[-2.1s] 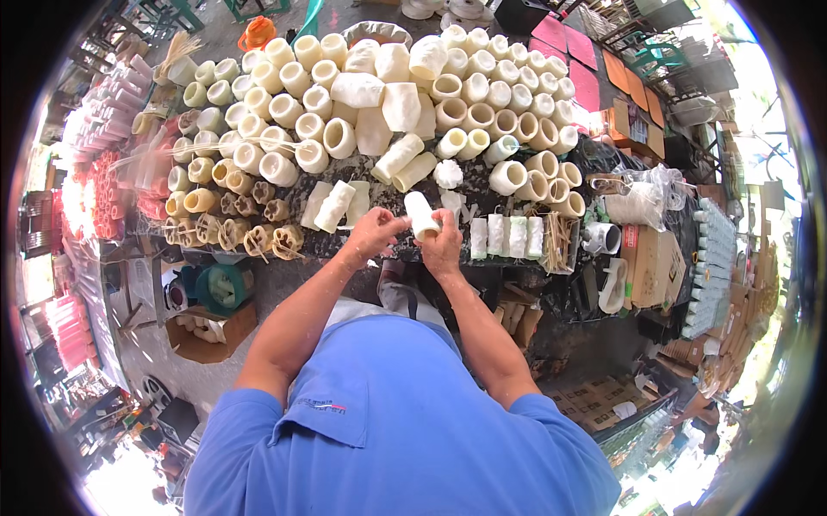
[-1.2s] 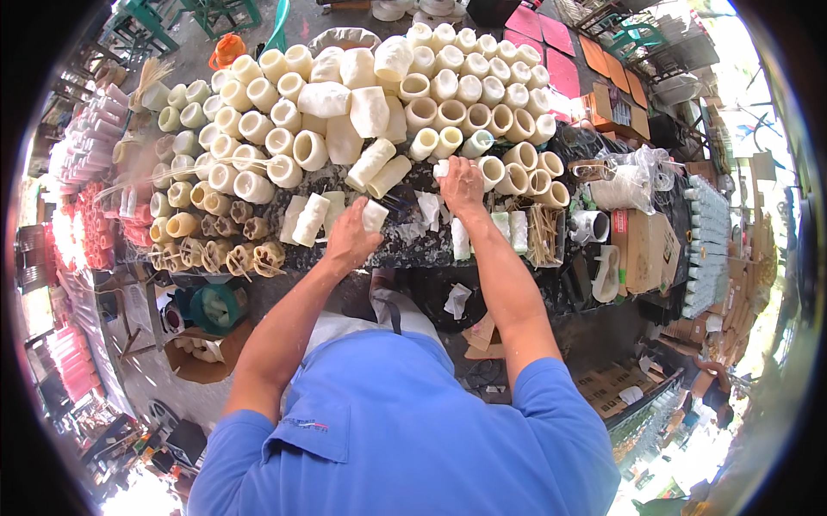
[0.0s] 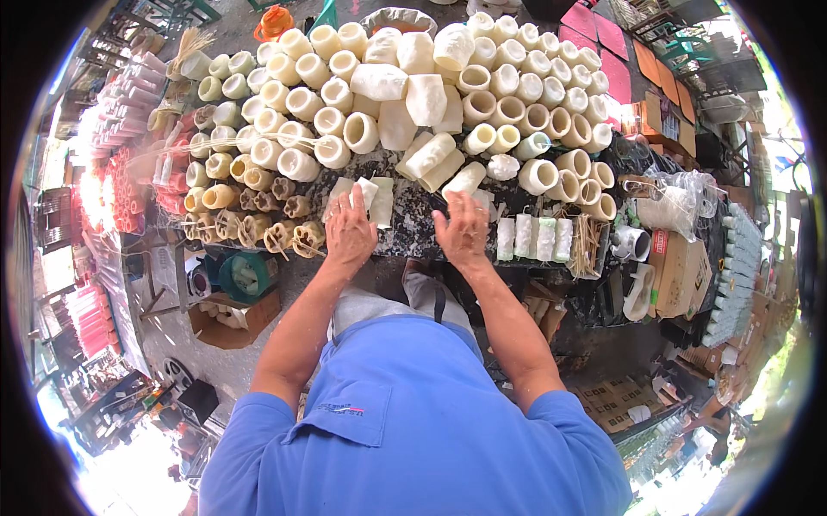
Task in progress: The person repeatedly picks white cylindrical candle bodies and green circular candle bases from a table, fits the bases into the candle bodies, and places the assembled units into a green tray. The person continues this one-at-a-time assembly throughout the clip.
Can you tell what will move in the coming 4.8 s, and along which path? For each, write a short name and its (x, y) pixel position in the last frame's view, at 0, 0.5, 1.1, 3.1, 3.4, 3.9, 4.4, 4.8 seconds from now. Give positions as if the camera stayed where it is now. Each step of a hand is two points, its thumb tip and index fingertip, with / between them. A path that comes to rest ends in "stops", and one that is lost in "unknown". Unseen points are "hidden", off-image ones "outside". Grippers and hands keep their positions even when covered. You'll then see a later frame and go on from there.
cream rubber candle mold: (363, 195) (420, 218) (412, 242) (420, 236) (418, 236) (412, 227) (422, 224) (423, 235)
left hand: (375, 219)/(360, 187) (411, 238)/(402, 199) (403, 258)/(404, 235) (407, 238)/(408, 234) (402, 234)/(398, 238) (394, 228)/(390, 232) (417, 233)/(416, 219) (411, 247)/(413, 218)
right hand: (439, 215)/(450, 194) (407, 234)/(421, 211) (426, 222)/(410, 234) (430, 237)/(429, 235) (433, 230)/(435, 231) (428, 223)/(431, 225) (434, 226)/(433, 216) (432, 247)/(425, 217)

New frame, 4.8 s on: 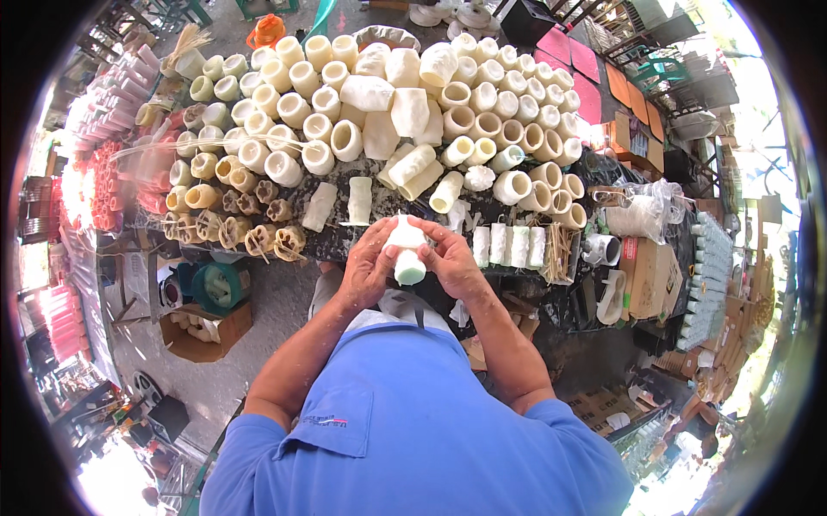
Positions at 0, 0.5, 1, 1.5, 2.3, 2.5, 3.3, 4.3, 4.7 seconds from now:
cream rubber candle mold: (406, 236) (401, 237) (402, 208) (412, 198) (402, 194) (383, 188) (377, 218) (403, 212) (395, 214)
white candle with green base: (410, 266) (401, 269) (404, 234) (420, 235) (407, 235) (409, 219) (533, 236) (535, 243) (535, 243)
left hand: (394, 247)/(396, 221) (380, 217)/(392, 224) (382, 208)/(400, 202) (387, 196)/(399, 186) (381, 174)/(401, 191) (382, 175)/(378, 183) (361, 194)/(373, 203) (398, 231)/(392, 215) (387, 232)/(379, 227)
right hand: (415, 246)/(408, 220) (421, 226)/(411, 231) (427, 200)/(413, 199) (437, 197)/(419, 185) (424, 185)/(403, 182) (433, 183)/(388, 185) (521, 243)/(544, 230) (405, 217)/(419, 208) (401, 233)/(405, 212)

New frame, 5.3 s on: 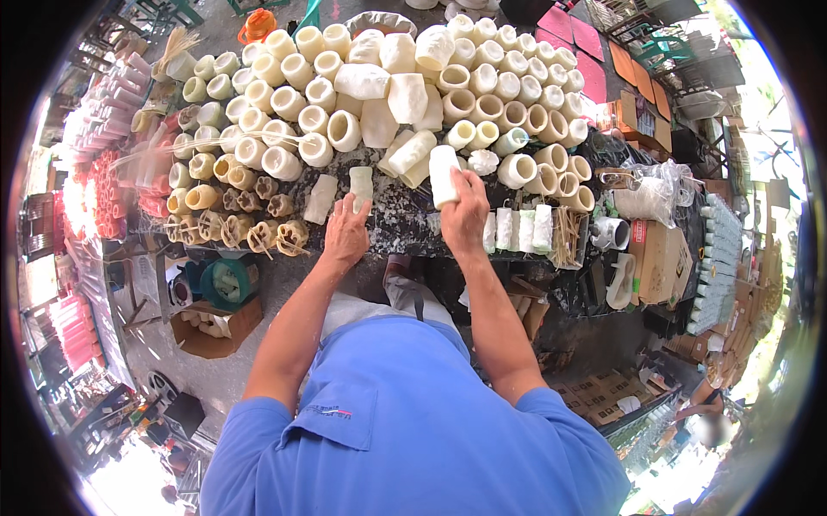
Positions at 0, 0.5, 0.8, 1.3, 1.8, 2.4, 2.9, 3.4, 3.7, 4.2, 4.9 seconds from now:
cream rubber candle mold: (360, 186) (368, 199) (380, 214) (400, 230) (395, 227) (393, 223) (393, 221) (396, 223) (394, 220) (405, 202) (407, 193)
white candle with green base: hidden hidden hidden hidden hidden hidden hidden hidden (383, 249) (412, 238) (409, 224)
left hand: (362, 230)/(367, 204) (363, 203)/(363, 195) (371, 203)/(373, 200) (373, 199)/(372, 184) (389, 230)/(388, 218) (383, 225)/(388, 212) (380, 218)/(381, 218) (382, 223)/(384, 223) (371, 218)/(385, 203) (384, 213)/(389, 188) (386, 196)/(398, 179)
right hand: (450, 193)/(454, 172) (420, 189)/(430, 171) (377, 227)/(392, 195) (391, 222)/(402, 214) (403, 215)/(400, 226) (405, 227)/(401, 222) (409, 220)/(408, 219) (413, 225)/(407, 227) (409, 232)/(404, 225) (425, 210)/(418, 196) (432, 199)/(418, 188)

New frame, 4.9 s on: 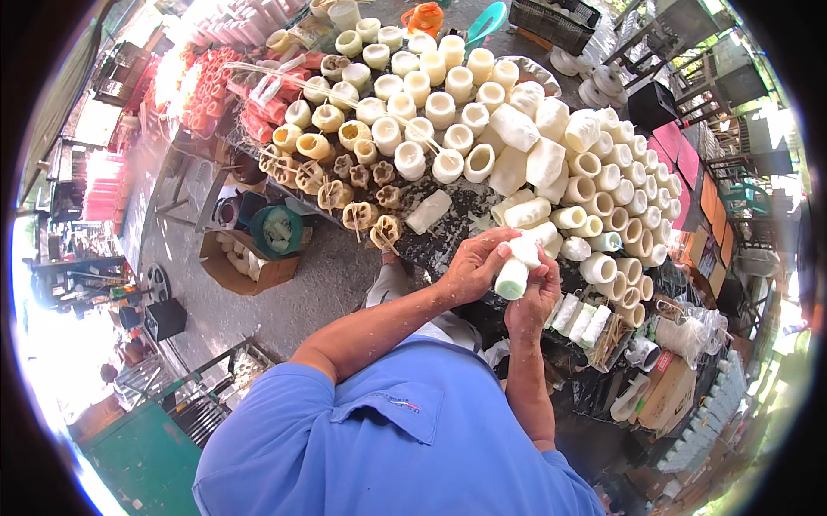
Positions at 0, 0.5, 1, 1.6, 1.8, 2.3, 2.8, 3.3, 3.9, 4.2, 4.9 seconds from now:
cream rubber candle mold: (523, 252) (519, 247) (511, 256) (496, 245) (494, 242) (484, 220) (458, 248) (465, 259) (490, 261) (481, 244) (475, 254)
white candle with green base: (512, 277) (508, 275) (495, 291) (506, 277) (487, 273) (512, 290) (572, 299) (572, 311) stops
left hand: (506, 245)/(518, 235) (507, 232)/(515, 231) (502, 227)/(505, 241) (487, 213)/(491, 230) (487, 213)/(497, 229) (477, 194)/(473, 196) (452, 218)/(460, 226) (460, 237)/(467, 241) (474, 258)/(483, 250) (470, 257)/(475, 236) (462, 256)/(458, 251)
right hand: (540, 266)/(530, 250) (542, 280)/(532, 244) (524, 264)/(522, 261) (525, 249)/(510, 232) (517, 240)/(503, 230) (506, 301)/(490, 266) (558, 305)/(582, 302) (557, 311)/(579, 313) (485, 263)/(498, 265) (484, 247)/(495, 237) (470, 274)/(477, 244)

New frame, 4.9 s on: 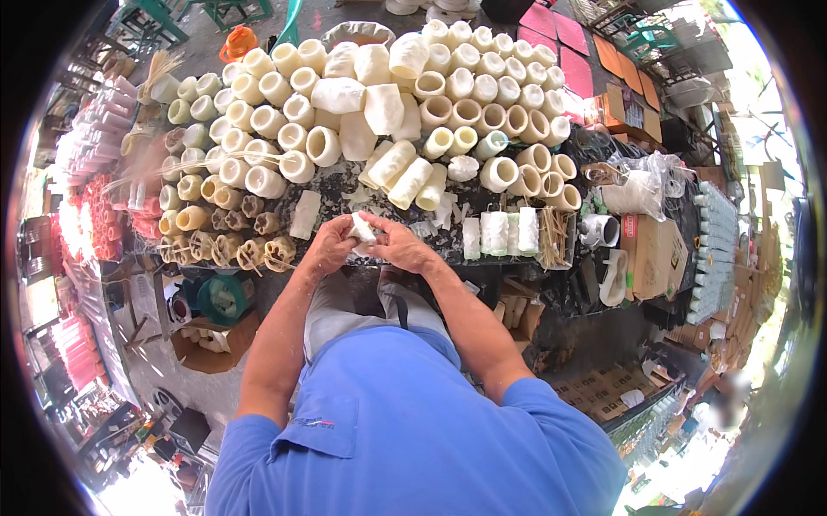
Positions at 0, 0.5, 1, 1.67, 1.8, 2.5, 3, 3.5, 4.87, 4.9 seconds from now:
cream rubber candle mold: (363, 230) (352, 212) (409, 159) stops
cream rubber candle mold: (305, 214) (305, 214) (303, 214) (367, 230) (368, 232) (354, 239) stops
left hand: (354, 237)/(348, 235) (347, 228)/(344, 218) (333, 218)/(325, 192) (362, 248)/(356, 215) (362, 257)/(354, 224) (347, 242)/(347, 230) (349, 246)/(350, 236) (345, 245)/(349, 239) stops
right hand: (368, 250)/(363, 218) (355, 239)/(358, 206) (397, 183)/(408, 154) (367, 239)/(375, 212) (382, 223)/(379, 216) (362, 239)/(361, 237) (361, 240)/(365, 237) (369, 237)/(367, 238) (367, 245)/(362, 232) (366, 247)/(362, 234)

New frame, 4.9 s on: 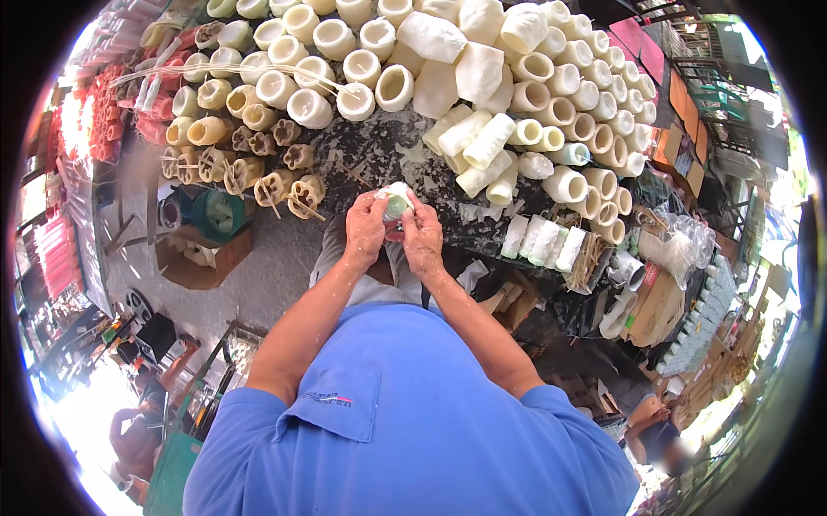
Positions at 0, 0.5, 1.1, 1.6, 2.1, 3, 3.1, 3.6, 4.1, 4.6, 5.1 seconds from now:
cream rubber candle mold: (394, 199) (396, 193) (414, 198) (418, 198) (417, 204) (416, 201) (419, 203) (418, 225) (480, 270) (486, 271) (416, 190)
white candle with green base: (395, 205) (396, 200) (421, 205) (433, 177) (421, 171) (392, 186) (387, 194) (386, 164) (499, 220) (512, 230) (512, 230)
left hand: (383, 193)/(393, 191) (379, 178)/(375, 187) (393, 180)/(405, 184) (396, 225)/(403, 177) (409, 225)/(403, 185) (402, 219)/(395, 212) (404, 227)/(396, 216) (391, 164)/(389, 160) (497, 236)/(488, 207) (498, 233)/(492, 208) (401, 187)/(407, 172)
right hand: (407, 208)/(404, 191) (414, 194)/(410, 190) (428, 189)/(420, 185) (423, 190)/(413, 191) (416, 227)/(427, 184) (410, 207)/(418, 184) (411, 207)/(420, 188) (409, 226)/(415, 208) (473, 267)/(484, 257) (481, 269)/(494, 260) (436, 207)/(439, 186)

